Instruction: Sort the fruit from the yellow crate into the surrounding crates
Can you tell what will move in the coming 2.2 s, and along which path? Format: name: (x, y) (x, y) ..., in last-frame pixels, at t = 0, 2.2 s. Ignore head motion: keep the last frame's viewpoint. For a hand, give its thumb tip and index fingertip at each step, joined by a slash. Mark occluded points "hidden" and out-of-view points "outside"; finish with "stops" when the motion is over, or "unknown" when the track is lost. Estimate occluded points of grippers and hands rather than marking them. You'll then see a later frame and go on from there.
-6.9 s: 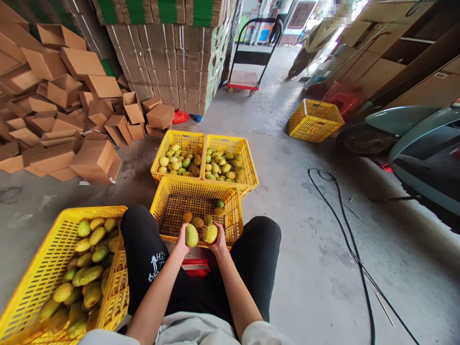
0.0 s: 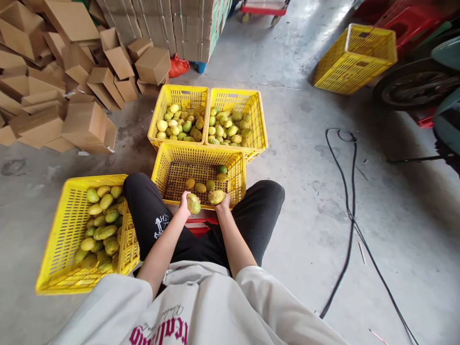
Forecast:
right hand: (220, 191)/(217, 186) (210, 184)/(209, 188)

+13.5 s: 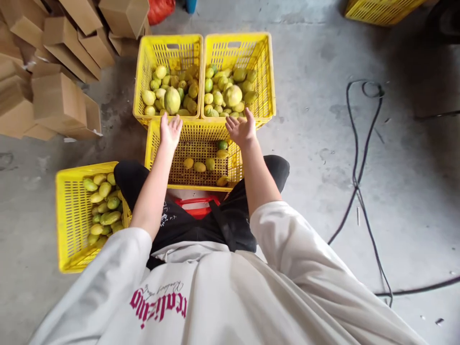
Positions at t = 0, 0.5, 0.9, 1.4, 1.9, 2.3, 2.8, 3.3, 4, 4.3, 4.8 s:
green-yellow mottled papaya: (172, 101) (183, 101) stops
yellow blotchy papaya: (233, 96) (212, 103) stops
smooth yellow papaya: (199, 167) (199, 167) (199, 167) (199, 167) (205, 168) (197, 163) (190, 181) (189, 182) (193, 179) stops
yellow-green papaya: (210, 164) (210, 164) (211, 165) (210, 164) (214, 156) (221, 142) (218, 177) (204, 191) (207, 188) (206, 189) (208, 185)
left hand: (165, 119)/(167, 113) (188, 170)/(185, 166) (194, 173)/(194, 166) (198, 173)/(196, 165) (211, 175)/(205, 167) (198, 154)/(194, 154) (185, 163)/(189, 169) (185, 169)/(188, 169) (191, 165)/(190, 170) (193, 166)/(191, 176) (198, 166)/(187, 173)

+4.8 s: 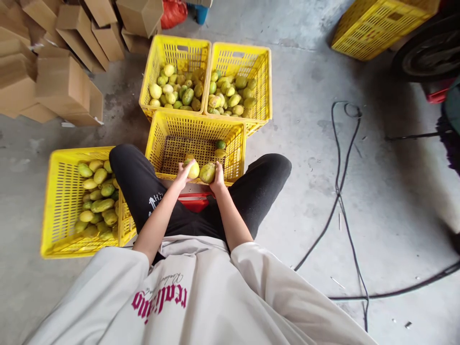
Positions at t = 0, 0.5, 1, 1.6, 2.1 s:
left hand: (198, 156)/(187, 162) (196, 156)/(190, 161) (184, 153)/(189, 159) (187, 154)/(187, 154) (200, 160)/(191, 159)
right hand: (212, 158)/(209, 164) (210, 153)/(209, 161) (202, 163)/(205, 161) stops

